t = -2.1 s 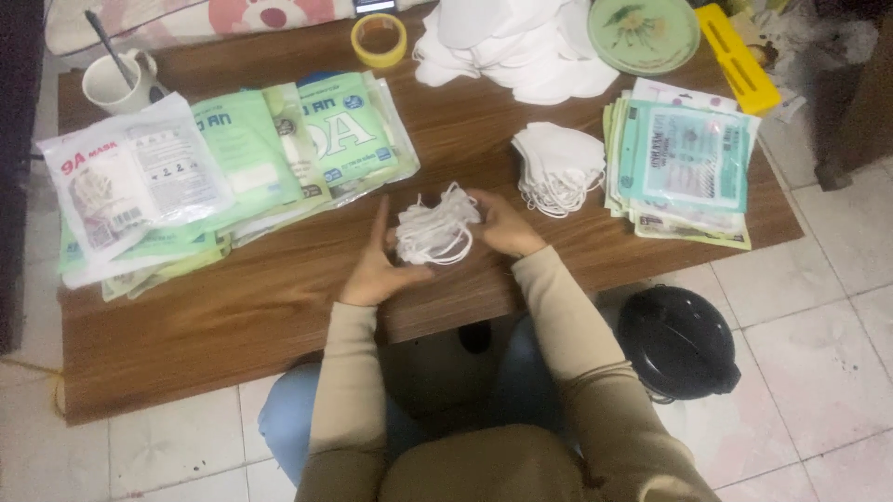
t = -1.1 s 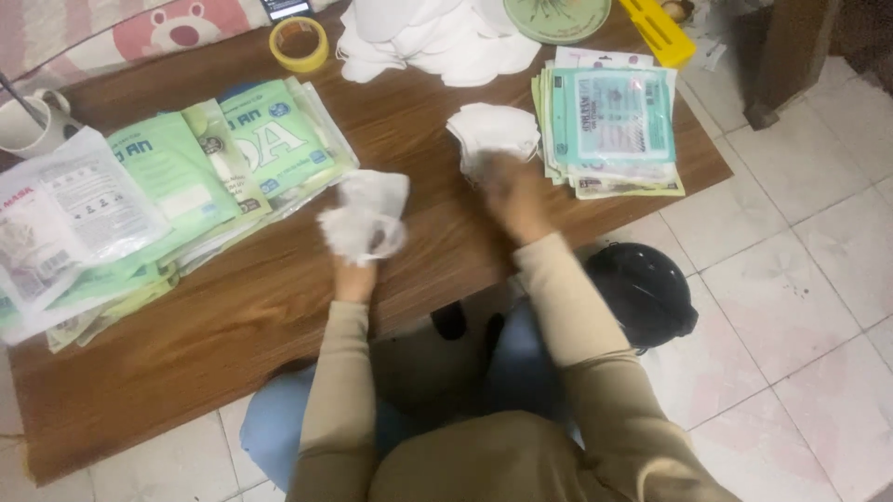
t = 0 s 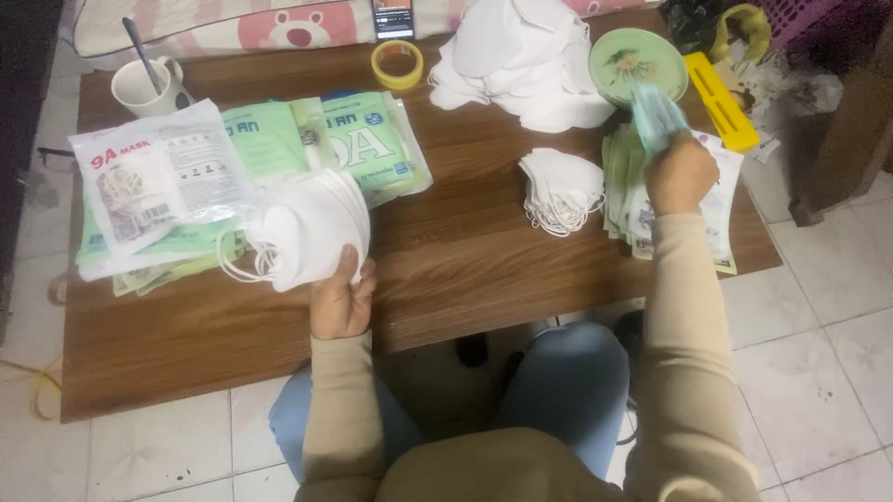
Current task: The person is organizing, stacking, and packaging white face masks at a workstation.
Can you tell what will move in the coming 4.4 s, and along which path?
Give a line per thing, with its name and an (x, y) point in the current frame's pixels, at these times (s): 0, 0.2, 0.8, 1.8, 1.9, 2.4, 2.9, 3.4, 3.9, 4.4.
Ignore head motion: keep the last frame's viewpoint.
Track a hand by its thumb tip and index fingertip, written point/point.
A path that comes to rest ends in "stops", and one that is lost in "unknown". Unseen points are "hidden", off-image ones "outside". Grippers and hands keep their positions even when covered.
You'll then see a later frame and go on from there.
bundle of white face masks: (307, 227) (288, 228) (381, 219) (450, 255) (449, 256) (438, 264) (403, 280) (382, 255) (372, 263) (370, 276)
teal plastic mask pouch: (656, 117) (505, 140) (431, 278) (382, 277) (373, 278) (378, 271) (374, 276) (359, 243) (357, 251) (368, 272)
left hand: (352, 241)/(332, 227) (339, 239)/(323, 223) (406, 238)/(402, 240) (447, 260)/(433, 253) (440, 258)/(430, 255) (420, 267)/(412, 263) (434, 268)/(436, 258) (421, 270)/(414, 256) (423, 277)/(421, 268) (449, 282)/(450, 270)
right hand: (671, 155)/(672, 150) (559, 204)/(556, 192) (461, 213)/(451, 201) (445, 253)/(434, 242) (446, 252)/(438, 240) (433, 260)/(431, 239) (419, 273)/(415, 259) (414, 262)/(406, 249) (413, 273)/(409, 253) (403, 263)/(405, 234)

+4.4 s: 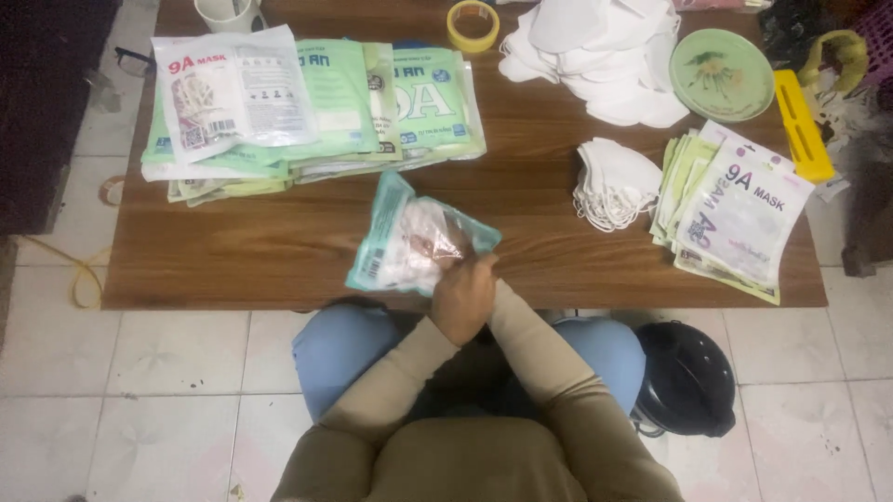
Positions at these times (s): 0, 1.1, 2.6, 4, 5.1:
bundle of white face masks: (421, 241) (441, 215) (272, 76) stops
teal plastic mask pouch: (419, 237) (445, 204) (267, 74) stops
stack of folded white face masks: (617, 181) (617, 181) (603, 145) (601, 135) (601, 135)
left hand: (492, 264)/(496, 253) (386, 187)/(387, 182) (436, 171)/(434, 150) (490, 205)/(491, 199) (471, 181)/(480, 183)
right hand: (451, 237)/(457, 210) (438, 235)/(453, 207) (626, 125)/(634, 120) (578, 182)/(593, 163) (563, 168)/(587, 149)

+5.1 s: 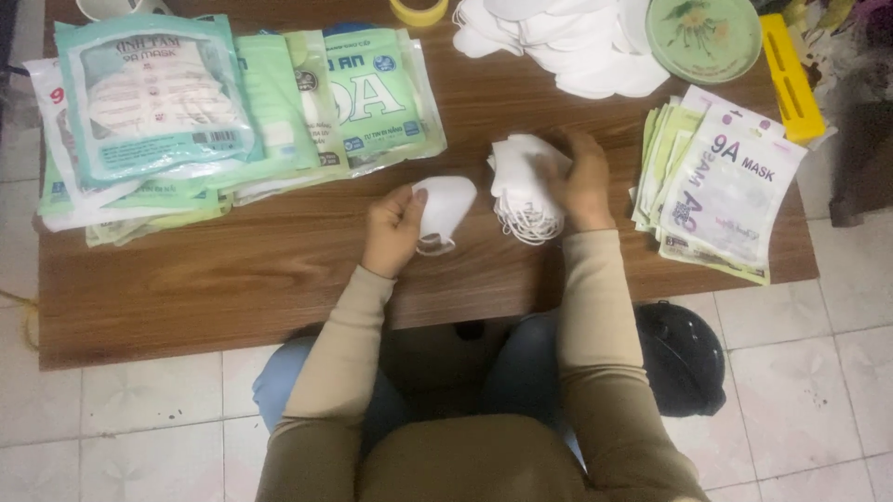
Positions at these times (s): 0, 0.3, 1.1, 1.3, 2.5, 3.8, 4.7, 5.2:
white face mask: (444, 206) (450, 210) (426, 209) (425, 212) (443, 207) (433, 209) (446, 210) (434, 205)
white face mask: hidden (523, 167) (471, 211) (464, 213) hidden hidden hidden hidden
white face mask: hidden hidden hidden hidden (521, 173) (463, 218) hidden hidden
white face mask: hidden hidden hidden hidden hidden hidden (515, 183) (490, 213)
right hand: (526, 160)/(551, 135) (521, 177)/(536, 153) (474, 186)/(479, 174) (471, 189)/(477, 181) (527, 174)/(537, 155) (466, 192)/(473, 183) (526, 178)/(528, 162) (485, 195)/(490, 187)

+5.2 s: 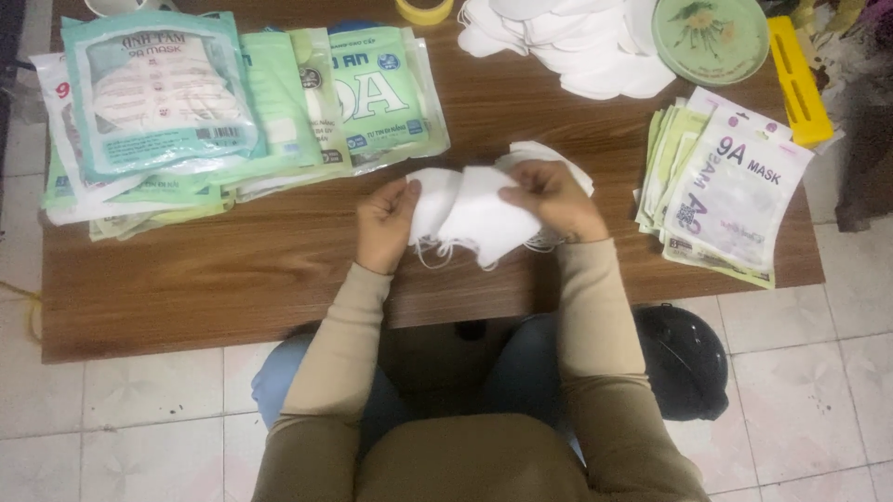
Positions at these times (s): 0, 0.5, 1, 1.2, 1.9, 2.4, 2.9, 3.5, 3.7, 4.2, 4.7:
white face mask: (435, 204) (441, 217) (451, 216) (447, 211) (435, 203) (437, 208) (450, 213) (455, 212) (459, 216) (457, 214) (437, 209)
white face mask: (491, 212) (467, 220) hidden hidden hidden hidden hidden hidden hidden hidden hidden
white face mask: hidden hidden hidden (525, 173) (500, 192) (462, 209) (454, 212) hidden hidden hidden hidden
white face mask: hidden hidden hidden hidden hidden hidden hidden (530, 174) (530, 174) (533, 177) (486, 220)
left hand: (419, 181)/(423, 180) (435, 192)/(440, 188) (428, 186)/(433, 184) (422, 185)/(428, 185) (416, 182)/(421, 179) (426, 186)/(428, 183) (429, 186)/(430, 178) (419, 188)/(400, 150) (425, 197)/(438, 190) (434, 199)/(438, 188) (440, 192)/(440, 187)
right hand: (487, 193)/(492, 186) (467, 199)/(473, 192) (500, 176)/(504, 160) (536, 172)/(544, 157) (506, 175)/(514, 161) (468, 191)/(478, 184) (458, 202)/(467, 183) (531, 185)/(545, 154) (528, 184)/(548, 148) (545, 169)/(555, 151) (482, 195)/(487, 185)

